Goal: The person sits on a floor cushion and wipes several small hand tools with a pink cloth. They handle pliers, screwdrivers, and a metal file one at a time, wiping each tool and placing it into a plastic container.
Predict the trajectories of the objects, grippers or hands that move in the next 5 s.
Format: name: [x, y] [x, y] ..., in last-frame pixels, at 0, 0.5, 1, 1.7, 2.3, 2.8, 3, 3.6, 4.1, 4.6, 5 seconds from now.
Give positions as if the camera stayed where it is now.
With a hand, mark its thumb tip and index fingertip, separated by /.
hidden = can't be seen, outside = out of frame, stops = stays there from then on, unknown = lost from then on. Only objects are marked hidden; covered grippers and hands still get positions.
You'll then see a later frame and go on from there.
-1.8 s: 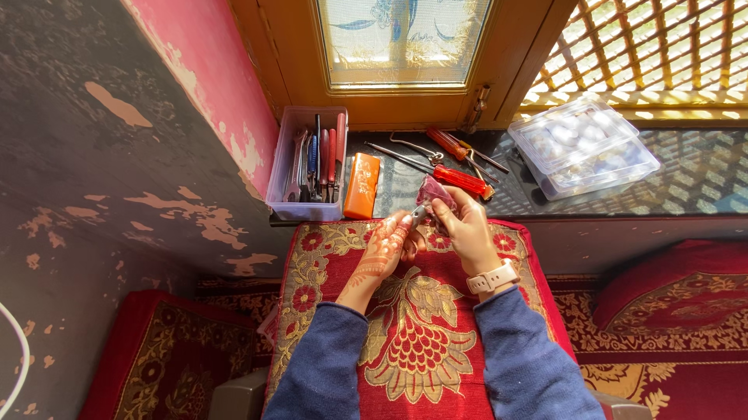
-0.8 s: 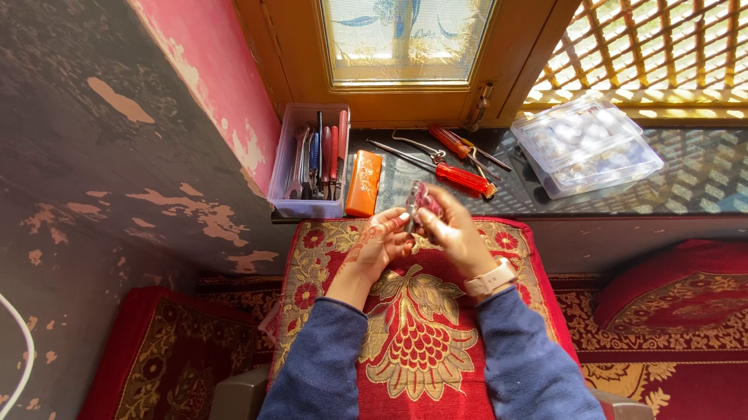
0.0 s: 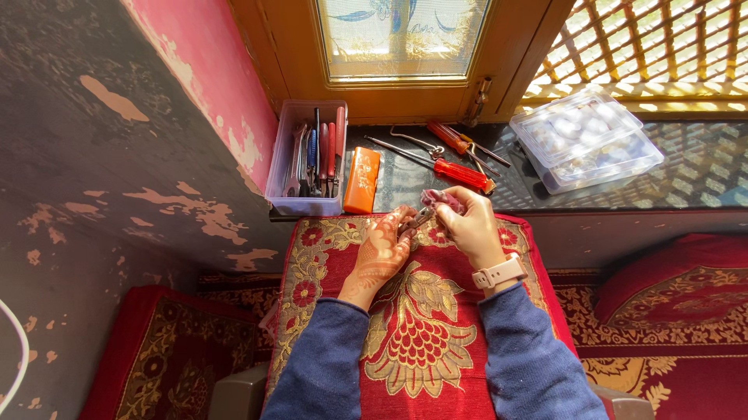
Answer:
pink cloth: [442, 202] [449, 218] [451, 205] [454, 210] [453, 217] [418, 202] [407, 210] [455, 200] [415, 205] [434, 219] [447, 212]
silver nail clipper: [417, 219] [423, 227] [424, 214] [424, 217] [424, 218] [396, 198] [389, 201] [389, 201] [392, 202] [396, 204] [401, 199]
left hand: [411, 233]/[419, 212] [412, 241]/[417, 220] [417, 230]/[420, 212] [410, 230]/[417, 211] [398, 231]/[414, 210] [405, 211]/[399, 200] [396, 209]/[399, 202] [374, 199]/[383, 201] [377, 201]/[384, 204] [388, 203]/[391, 198] [393, 204]/[394, 192]
right hand: [437, 206]/[433, 200] [449, 221]/[440, 214] [444, 207]/[440, 199] [442, 210]/[441, 204] [440, 222]/[437, 219] [429, 198]/[415, 188] [407, 222]/[406, 197] [486, 181]/[453, 185] [412, 213]/[413, 197] [424, 217]/[417, 210] [452, 193]/[437, 196]

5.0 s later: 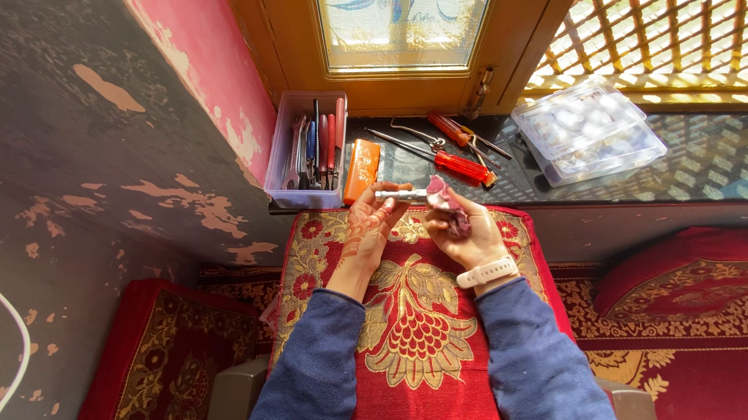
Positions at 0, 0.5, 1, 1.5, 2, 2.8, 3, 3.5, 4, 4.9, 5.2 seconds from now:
pink cloth: [448, 207] [410, 205] [453, 198] [415, 213] [434, 195] [412, 223] [399, 211] [415, 216] [417, 210] [414, 210] [440, 211]
silver nail clipper: [401, 194] [395, 201] [399, 200] [398, 202] [411, 212] [410, 218] [394, 208] [398, 209] [393, 201] [401, 209] [422, 207]
left hand: [392, 198]/[394, 187] [387, 190]/[397, 195] [383, 188]/[395, 193] [393, 193]/[401, 199] [401, 199]/[407, 208] [398, 201]/[396, 200] [394, 199]/[389, 202] [391, 198]/[394, 192] [394, 197]/[397, 195] [395, 197]/[396, 207] [404, 201]/[408, 202]
right hand: [452, 188]/[437, 190] [408, 214]/[406, 194] [468, 188]/[446, 183] [416, 214]/[404, 201] [441, 194]/[427, 174] [416, 205]/[404, 220] [402, 216]/[399, 205] [409, 215]/[403, 219] [405, 215]/[405, 211] [413, 208]/[414, 212] [446, 195]/[436, 203]

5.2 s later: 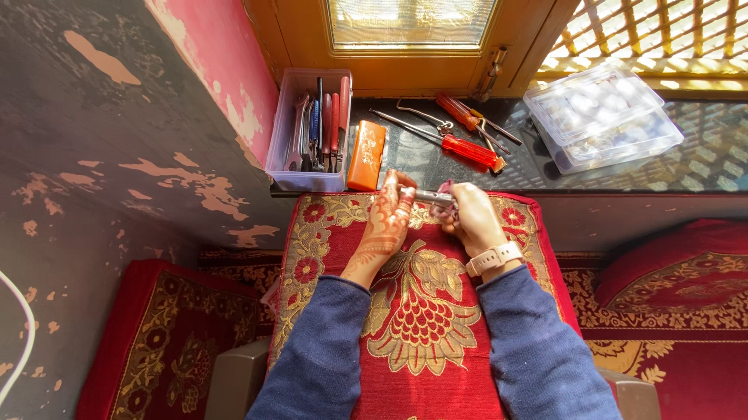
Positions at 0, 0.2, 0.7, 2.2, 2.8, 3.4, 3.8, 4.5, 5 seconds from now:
pink cloth: [445, 201] [419, 192] [429, 216] [504, 188] [487, 187] [543, 183] [469, 189] [429, 184] [421, 189]
silver nail clipper: [428, 196] [410, 200] [409, 196] [286, 162] stops
thin brass key-like tool: [490, 144] [490, 144] [490, 144] [490, 144] [497, 150] [541, 165] [461, 175] [428, 203] [421, 199]
left hand: [409, 189]/[413, 190] [398, 183]/[394, 194] [392, 184]/[399, 185] [371, 183]/[367, 172] [398, 202]/[399, 199] [421, 208]/[415, 192] [443, 194]/[444, 184] [427, 216]/[432, 204] [420, 201]/[423, 209]
right hand: [452, 184]/[441, 192] [428, 190]/[423, 184] [427, 188]/[429, 212] [508, 190]/[502, 186] [488, 191]/[486, 175] [528, 165]/[535, 167] [453, 187]/[458, 190] [440, 183]/[440, 189] [426, 190]/[423, 184]

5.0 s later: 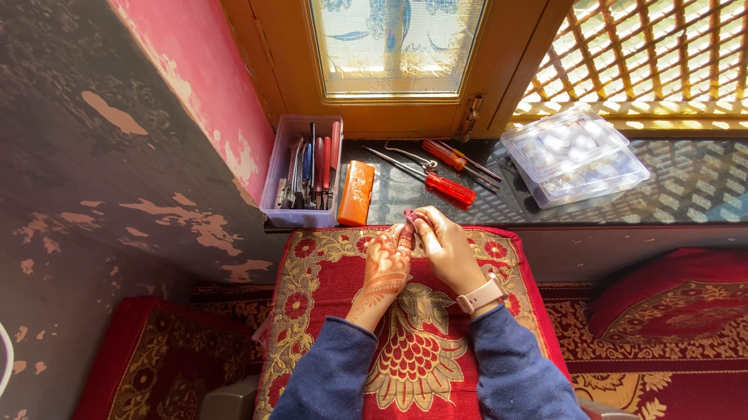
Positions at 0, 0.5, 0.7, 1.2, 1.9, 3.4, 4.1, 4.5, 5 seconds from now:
pink cloth: [411, 219] [413, 233] [409, 228] [412, 246] [455, 217] [455, 230] [428, 159] [443, 169] [452, 223]
thin brass key-like tool: [409, 231] [394, 230] [397, 228] [379, 227] [442, 234] [298, 160] hidden hidden hidden
bent silver hook tool: [411, 155] [411, 155] [411, 155] [411, 155] [411, 155] [411, 155] [410, 145] [421, 142] [430, 221]
left hand: [411, 229]/[415, 237] [394, 221]/[406, 221] [395, 221]/[409, 217] [362, 210]/[368, 210] [441, 249]/[437, 267] [282, 171]/[286, 176] [409, 207]/[416, 212] [417, 207]/[428, 212] [417, 221]/[422, 226]
right hand: [416, 220]/[414, 213] [426, 224]/[408, 223] [402, 227]/[391, 226] [401, 254]/[398, 250] [459, 203]/[455, 227] [455, 218]/[448, 229] [430, 162]/[432, 159] [438, 167]/[444, 170] [467, 210]/[447, 208]

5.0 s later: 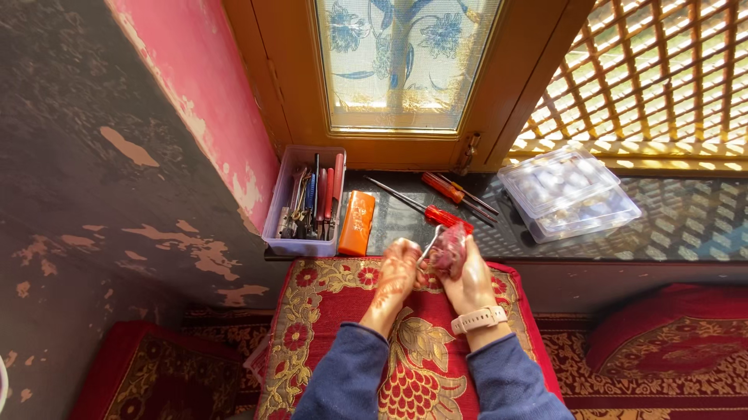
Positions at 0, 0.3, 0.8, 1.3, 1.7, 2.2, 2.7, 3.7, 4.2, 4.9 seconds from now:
pink cloth: [449, 249] [430, 240] [416, 240] [471, 222] [455, 229] [448, 224] [492, 234] [397, 272] [424, 247] [430, 238]
bent silver hook tool: [428, 247] [418, 243] [423, 234] [424, 240] [441, 259] [441, 248] [437, 237] [397, 261] [400, 248] [402, 237]
left hand: [415, 245]/[419, 251] [422, 262]/[418, 249] [420, 268]/[422, 270] [418, 255]/[419, 267] [438, 263]/[433, 273] [430, 259]/[432, 275] [431, 250]/[432, 275] [379, 234]/[388, 233] [377, 228]/[378, 228] [373, 228]/[374, 234]
right hand: [464, 236]/[444, 233] [430, 248]/[414, 247] [426, 247]/[409, 241] [478, 223]/[461, 224] [461, 225]/[457, 233] [459, 222]/[442, 220] [505, 231]/[486, 229] [406, 269]/[392, 273] [428, 249]/[421, 251] [437, 237]/[423, 238]

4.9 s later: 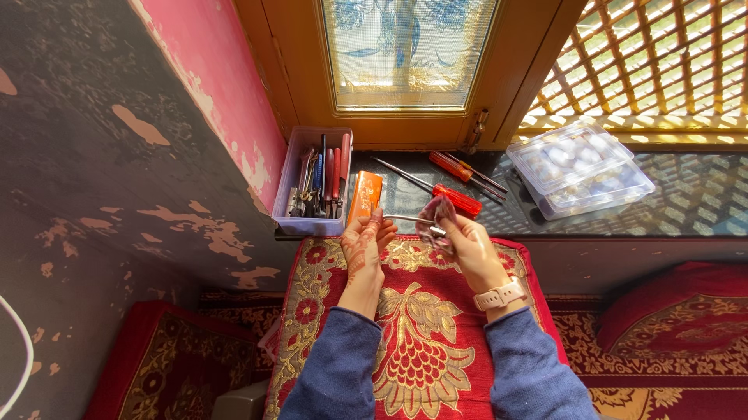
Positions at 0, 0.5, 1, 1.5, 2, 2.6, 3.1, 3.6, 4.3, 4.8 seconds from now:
pink cloth: [436, 219] [497, 211] [424, 230] [457, 212] [482, 206] [485, 214] [456, 220] [463, 216] [476, 222] [447, 230]
bent silver hook tool: [407, 218] [445, 223] [412, 238] [445, 238] [436, 226] [436, 222] [440, 239] [442, 229] [417, 212] [357, 182]
left hand: [378, 211]/[379, 217] [414, 224]/[416, 238] [406, 220]/[413, 237] [441, 238]/[446, 244] [423, 235]/[430, 243] [420, 232]/[424, 245] [428, 239]/[427, 251] [425, 235]/[425, 247] [401, 223]/[409, 236] [353, 206]/[358, 196]
right hand: [442, 218]/[429, 220] [511, 202]/[499, 207] [426, 233]/[422, 226] [457, 211]/[453, 207] [486, 206]/[476, 195] [490, 209]/[490, 195] [462, 214]/[452, 214] [461, 215]/[461, 198] [483, 214]/[479, 209] [447, 227]/[440, 220]

